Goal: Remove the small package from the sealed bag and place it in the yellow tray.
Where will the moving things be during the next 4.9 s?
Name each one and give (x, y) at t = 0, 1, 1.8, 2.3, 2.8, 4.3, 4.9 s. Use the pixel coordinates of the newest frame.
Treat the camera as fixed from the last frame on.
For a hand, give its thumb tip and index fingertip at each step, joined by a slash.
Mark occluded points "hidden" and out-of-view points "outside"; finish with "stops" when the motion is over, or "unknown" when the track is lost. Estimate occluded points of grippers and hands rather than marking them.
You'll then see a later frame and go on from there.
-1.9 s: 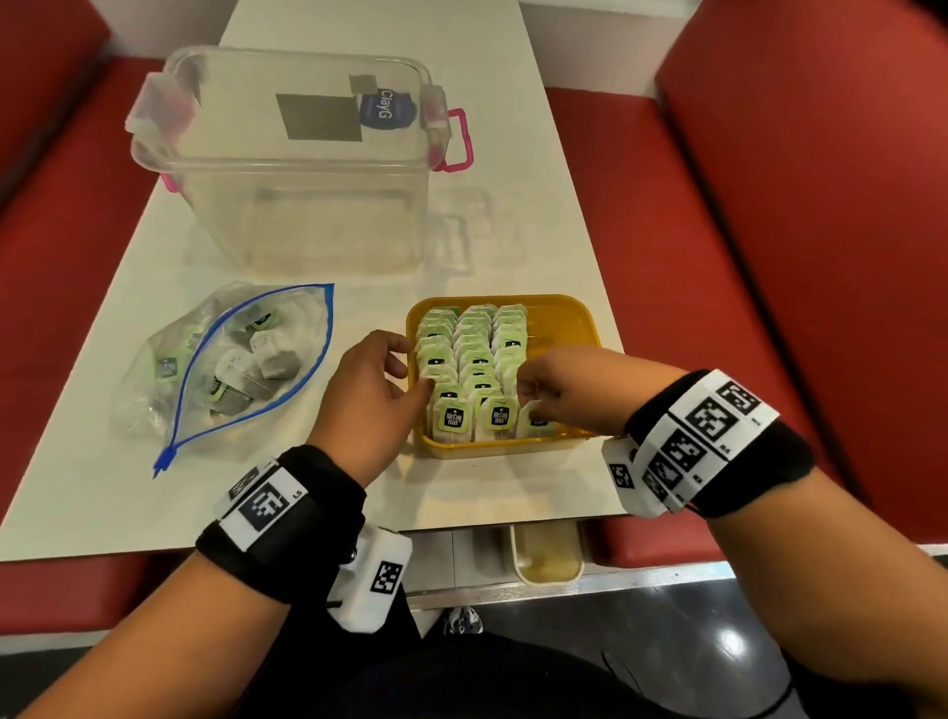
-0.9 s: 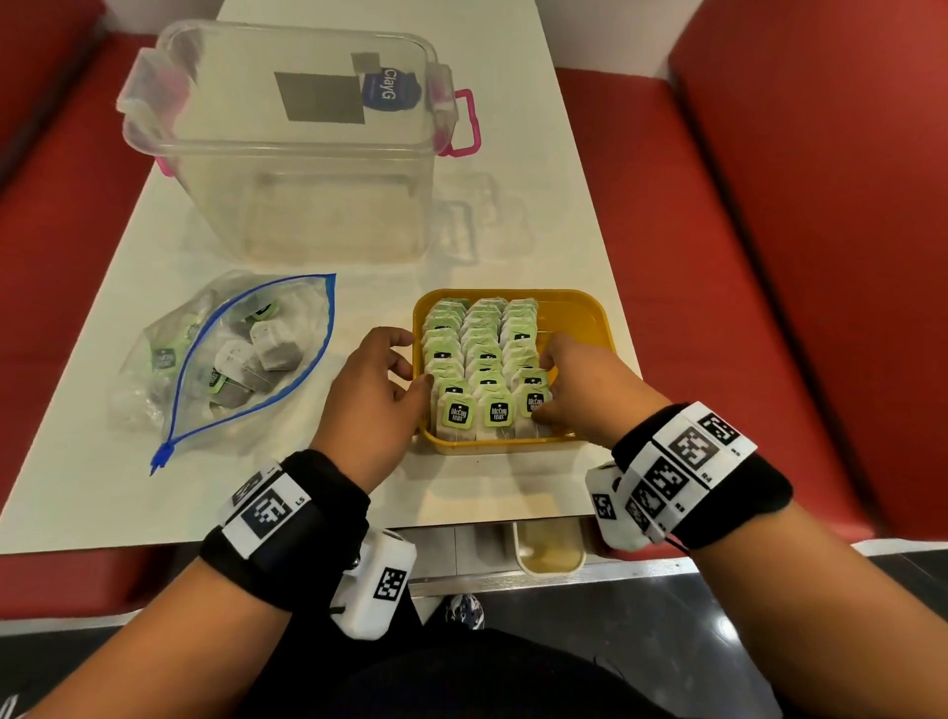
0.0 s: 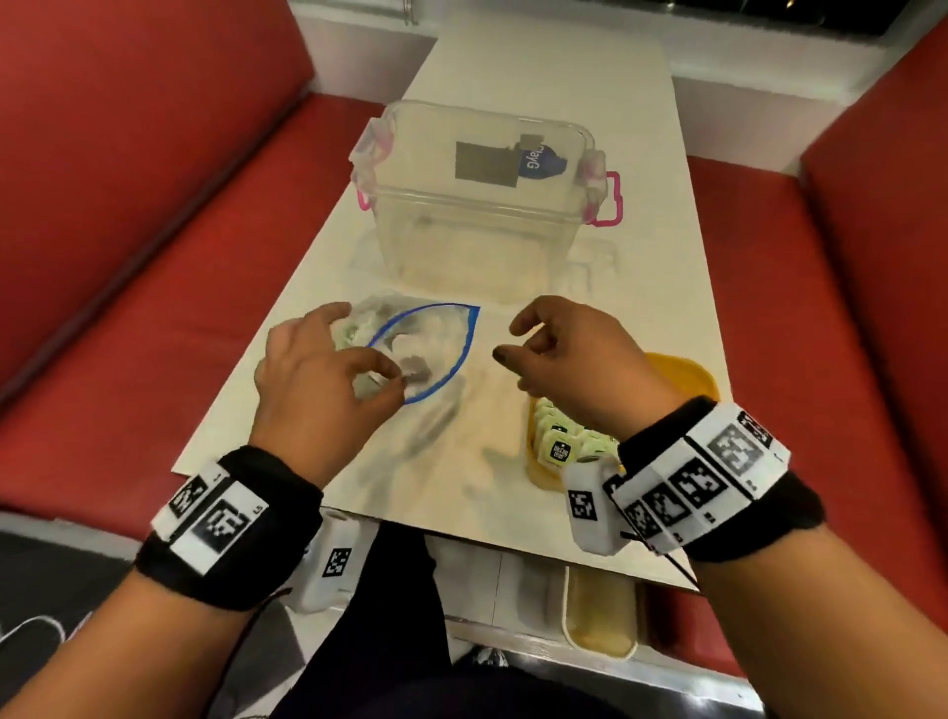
clear zip bag with blue seal: (407, 350) (403, 361) (408, 365) (426, 364) (404, 369) stops
small bunch of tea bags: hidden hidden (395, 389) (488, 321) (576, 357) (582, 351) (582, 372)
left hand: (398, 383)/(397, 379) (359, 418)/(372, 348) (371, 409)/(375, 343) (406, 382)/(413, 349) (551, 301)/(587, 324) (571, 327)/(599, 309) (570, 355)/(603, 359)
right hand: (494, 347)/(509, 335) (405, 431)/(403, 389) (400, 382)/(417, 395) (478, 312)/(497, 328) (554, 344)/(569, 353) (691, 352)/(663, 343) (683, 333)/(679, 331)

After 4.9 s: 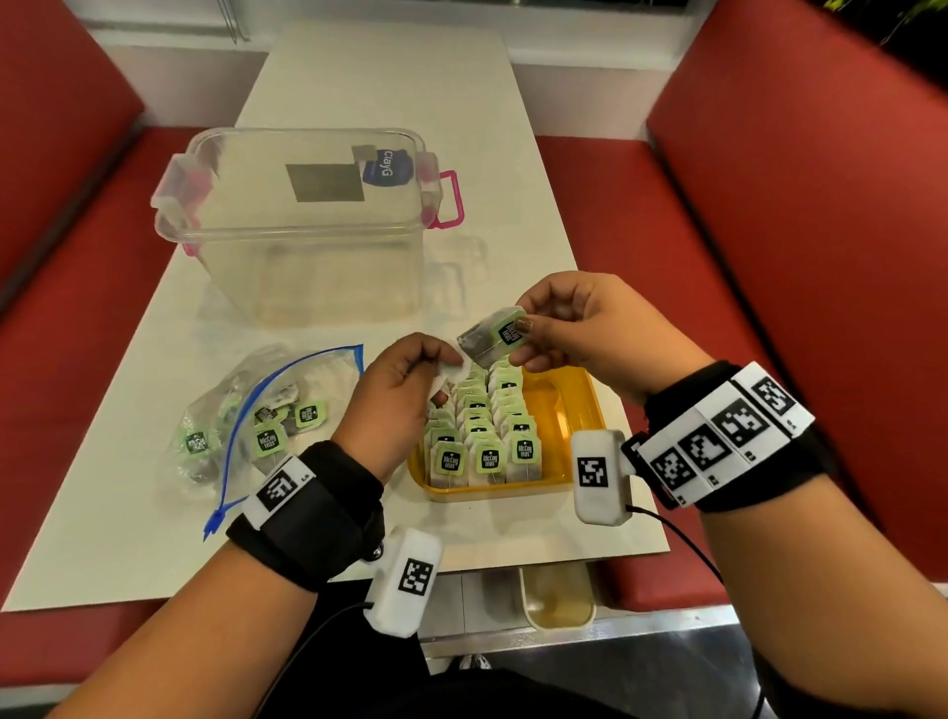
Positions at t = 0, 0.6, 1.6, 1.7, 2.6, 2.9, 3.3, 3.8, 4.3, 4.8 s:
green-tagged tea bag: (495, 336) (503, 345) (544, 372) (543, 370) (543, 375) (543, 375) (543, 375) hidden hidden hidden
green-tagged tea bag: hidden hidden (453, 367) (453, 368) (503, 355) (507, 361) (510, 356) (540, 376) (528, 369) (528, 369)
small bunch of tea bags: (443, 381) (444, 361) (430, 378) (430, 379) (456, 375) (438, 387) (423, 384) (406, 389) (420, 402) (471, 406)
left hand: (429, 366)/(457, 364) (479, 361)/(480, 352) (455, 367)/(463, 362) (453, 368)/(463, 364) (458, 348)/(483, 365) (473, 376)/(479, 374) (460, 368)/(458, 364) (438, 372)/(439, 364) (384, 323)/(451, 348) (473, 352)/(487, 375)
right hand: (522, 323)/(516, 322) (526, 326)/(527, 319) (552, 352)/(550, 352) (560, 347)/(555, 345) (512, 341)/(508, 335) (518, 346)/(510, 341) (531, 345)/(533, 340) (552, 357)/(551, 356) (517, 362)/(510, 350) (489, 386)/(488, 387)

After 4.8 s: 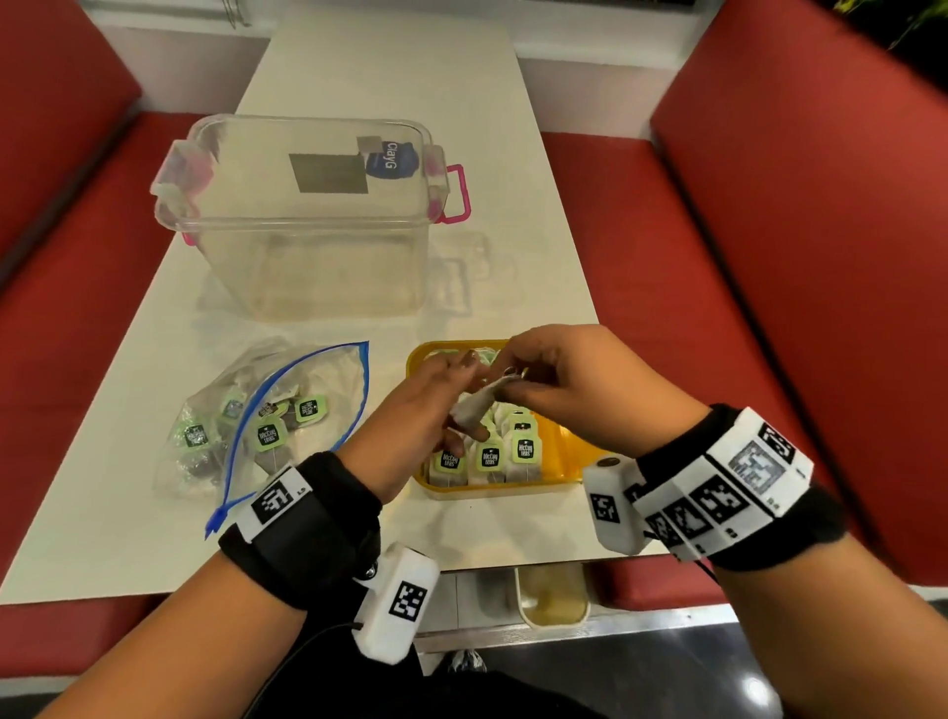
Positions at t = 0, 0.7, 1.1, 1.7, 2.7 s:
small bunch of tea bags: (477, 405) (501, 450) (498, 444) (509, 420) (541, 373)
left hand: (480, 351)/(493, 374) (479, 392)/(491, 379) (463, 386)/(472, 375) (510, 437)/(501, 386) (437, 386)/(433, 365)
right hand: (496, 385)/(495, 387) (524, 406)/(512, 397) (498, 438)/(480, 412) (520, 406)/(515, 405) (561, 355)/(559, 357)

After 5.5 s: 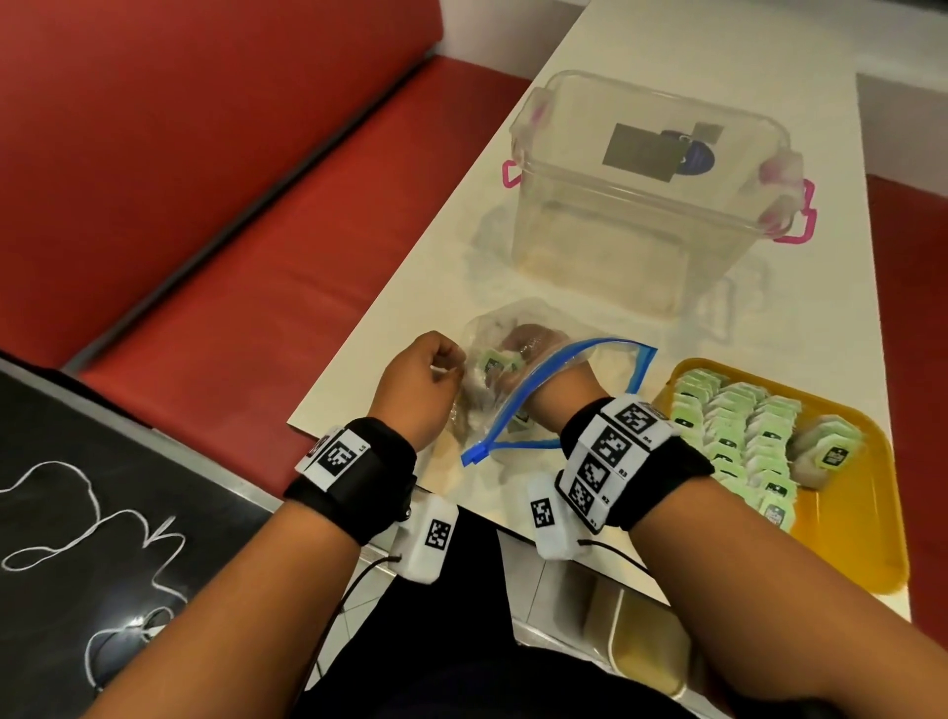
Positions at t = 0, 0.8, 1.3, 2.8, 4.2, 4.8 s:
clear zip bag with blue seal: (533, 378) (511, 374) (546, 372) stops
green-tagged tea bag: (499, 371) (601, 381) (773, 389) (831, 475) hidden hidden
green-tagged tea bag: hidden hidden (731, 392) (748, 418) (826, 484) (823, 488)
left hand: (451, 367)/(461, 361) (447, 350)/(433, 341) (773, 417)/(762, 362) (730, 431)/(748, 406) (682, 429)/(670, 398) (683, 381)/(670, 361)
right hand: (506, 372)/(507, 371) (609, 384)/(617, 378) (764, 398)/(755, 390) (865, 441)/(853, 431) (865, 451)/(858, 453) (824, 372)/(828, 373)

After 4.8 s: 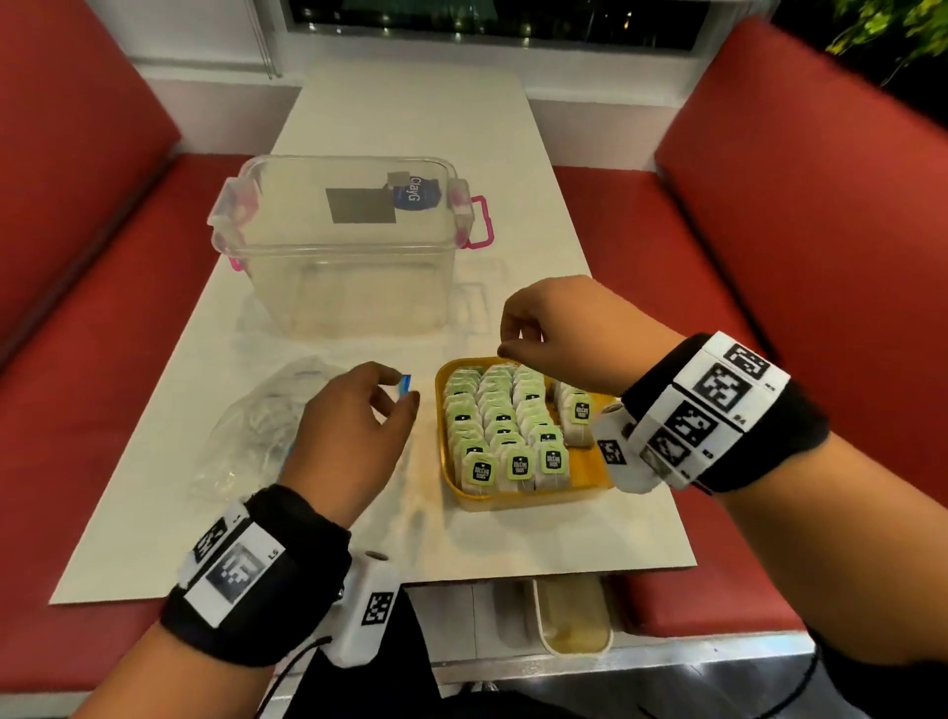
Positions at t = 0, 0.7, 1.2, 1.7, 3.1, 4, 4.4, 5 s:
clear zip bag with blue seal: (267, 427) (315, 429) (314, 428) (305, 426) (281, 417) stops
green-tagged tea bag: hidden hidden hidden hidden hidden (534, 389) (541, 396) (593, 426)
small bunch of tea bags: hidden hidden hidden (282, 407) (467, 390) (501, 378) (495, 370) (476, 386)
left hand: (412, 388)/(403, 375) (235, 440)/(221, 424) (230, 452)/(259, 438) (214, 451)/(242, 440) (467, 382)/(483, 381) (500, 360)/(521, 362) (521, 396)/(520, 360) (482, 385)/(495, 380)
right hand: (498, 342)/(506, 341) (310, 447)/(333, 468) unknown

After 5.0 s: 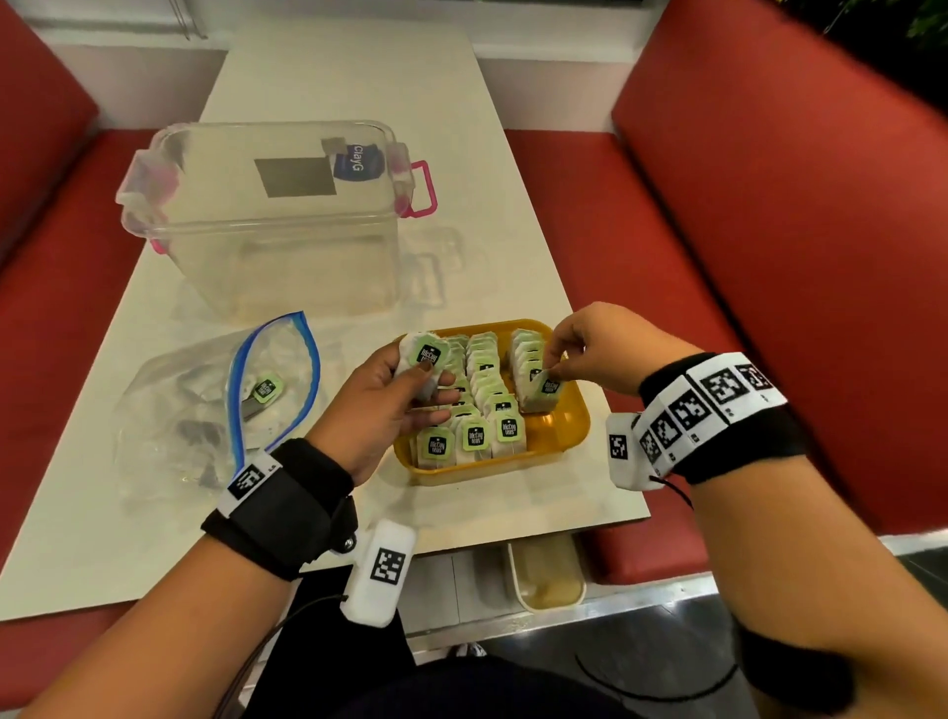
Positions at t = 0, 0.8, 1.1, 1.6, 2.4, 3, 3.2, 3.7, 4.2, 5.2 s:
green-tagged tea bag: hidden (439, 373) (459, 364) (496, 355) (537, 413) (534, 411) (534, 411) (534, 411) hidden hidden
small bunch of tea bags: (422, 360) (430, 354) (439, 347) (452, 351) (431, 370) (432, 372) (456, 373) (523, 392) (540, 419) hidden
left hand: (428, 358)/(441, 352) (444, 373)/(459, 357) (462, 363)/(464, 345) (492, 366)/(487, 349) (448, 384)/(450, 370) (443, 391)/(456, 375) (464, 393)/(470, 366) (403, 371)/(388, 359) (399, 415)/(383, 379) (160, 411)/(174, 391)
right hand: (549, 369)/(547, 368) (512, 347)/(513, 345) (495, 341)/(487, 345) (516, 347)/(516, 343) (548, 389)/(550, 387) (541, 363)/(542, 351) (492, 351)/(487, 333) (526, 385)/(527, 377) (546, 397)/(546, 396) (294, 374)/(310, 383)

